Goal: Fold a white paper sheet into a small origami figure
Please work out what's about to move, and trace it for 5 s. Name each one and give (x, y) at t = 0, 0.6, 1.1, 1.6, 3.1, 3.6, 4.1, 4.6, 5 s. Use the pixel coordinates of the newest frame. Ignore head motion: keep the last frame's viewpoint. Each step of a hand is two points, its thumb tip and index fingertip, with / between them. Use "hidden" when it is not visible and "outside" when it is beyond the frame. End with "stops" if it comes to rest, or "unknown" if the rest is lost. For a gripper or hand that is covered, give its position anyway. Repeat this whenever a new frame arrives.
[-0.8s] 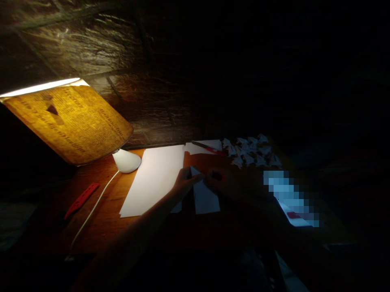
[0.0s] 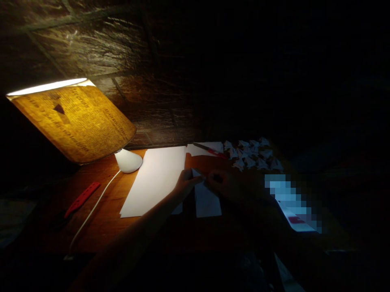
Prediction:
small folded white paper: (207, 197) (205, 195) (205, 194) (204, 189) (199, 189) stops
left hand: (206, 177)/(200, 180) (205, 174)/(198, 178) (205, 174)/(198, 178) (201, 170)/(197, 173) stops
right hand: (205, 180)/(210, 185) (205, 178)/(209, 184) (205, 178)/(208, 183) (201, 172)/(204, 177) (204, 169)/(205, 178) (201, 172)/(206, 180) stops

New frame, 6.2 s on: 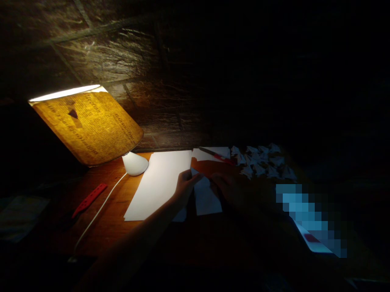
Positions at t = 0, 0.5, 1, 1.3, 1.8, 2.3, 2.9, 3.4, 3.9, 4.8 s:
small folded white paper: (205, 195) (207, 197) (205, 197) (204, 196) (203, 195) (203, 194) (202, 192) (207, 184) stops
left hand: (207, 175)/(201, 178) (204, 173)/(198, 178) (199, 171)/(193, 178) (198, 169)/(191, 178) (197, 168)/(191, 177) (194, 166)/(189, 175) (192, 165)/(187, 174) (206, 176)/(202, 178) stops
right hand: (210, 176)/(211, 185) (208, 180)/(211, 186) (206, 181)/(211, 187) (206, 181)/(211, 188) (206, 181)/(211, 188) (206, 181)/(210, 188) (208, 179)/(212, 185) (214, 173)/(219, 181) stops

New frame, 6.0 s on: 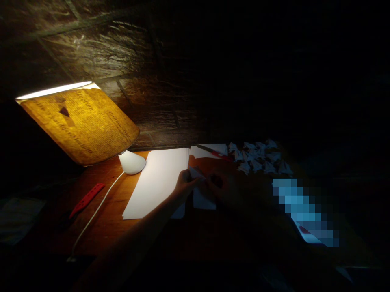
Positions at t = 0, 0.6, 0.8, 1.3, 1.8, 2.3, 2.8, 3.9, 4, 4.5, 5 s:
small folded white paper: (203, 193) (203, 190) (203, 191) (202, 190) (203, 181) (204, 185) (204, 186) (207, 190) (207, 190) (205, 190) (210, 192)
left hand: (206, 179)/(201, 180) (197, 173)/(194, 175) (192, 167)/(188, 171) (188, 166)/(182, 169) (195, 167)/(200, 161) (197, 169)/(199, 168) (199, 170)/(201, 171) (206, 181)/(209, 172) (206, 176)/(209, 177) (208, 180)/(202, 166) (206, 175)/(203, 177)

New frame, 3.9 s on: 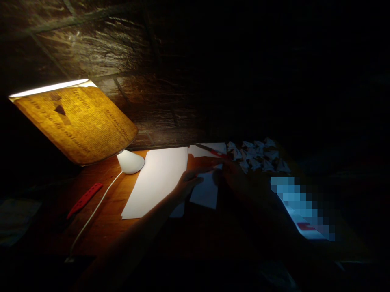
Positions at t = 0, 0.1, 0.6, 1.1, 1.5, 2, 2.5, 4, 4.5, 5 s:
small folded white paper: (206, 189) (206, 189) (204, 188) (209, 190) (207, 189) (212, 183) (212, 183) (208, 193) stops
left hand: (205, 179)/(208, 171) (205, 175)/(208, 175) (207, 178)/(201, 165) (205, 174)/(202, 176) (206, 173)/(200, 175) (206, 173)/(200, 181) (205, 172)/(198, 181) (201, 170)/(192, 181) (198, 169)/(193, 179) (195, 170)/(196, 174)

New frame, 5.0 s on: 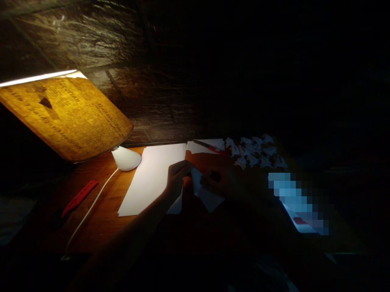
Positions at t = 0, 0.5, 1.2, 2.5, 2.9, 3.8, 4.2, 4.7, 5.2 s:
small folded white paper: (205, 190) (205, 191) (206, 190) (209, 187) (210, 181) (207, 185) (208, 194) stops
left hand: (193, 166)/(193, 171) (189, 161)/(191, 166) (198, 166)/(193, 173) (204, 171)/(195, 179) (204, 171)/(195, 181) (203, 170)/(195, 180) (207, 176)/(197, 184) stops
right hand: (202, 178)/(206, 183) (202, 178)/(207, 182) (204, 176)/(208, 181) (205, 170)/(213, 176) (210, 165)/(217, 171) (207, 169)/(214, 174) (204, 172)/(210, 176) (205, 170)/(211, 175) (208, 166)/(215, 174)

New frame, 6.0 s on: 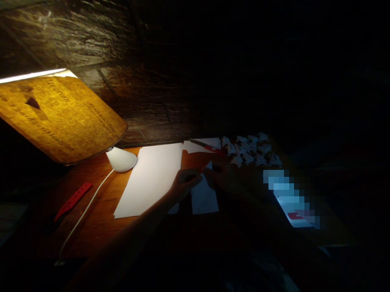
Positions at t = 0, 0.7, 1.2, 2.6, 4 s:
left hand: (205, 177)/(194, 184) (202, 176)/(195, 182) (203, 174)/(194, 181) (201, 173)/(192, 180) (197, 173)/(189, 179)
right hand: (200, 168)/(209, 175) (202, 166)/(211, 173) (199, 171)/(206, 175) (212, 158)/(217, 166) (212, 156)/(215, 165)

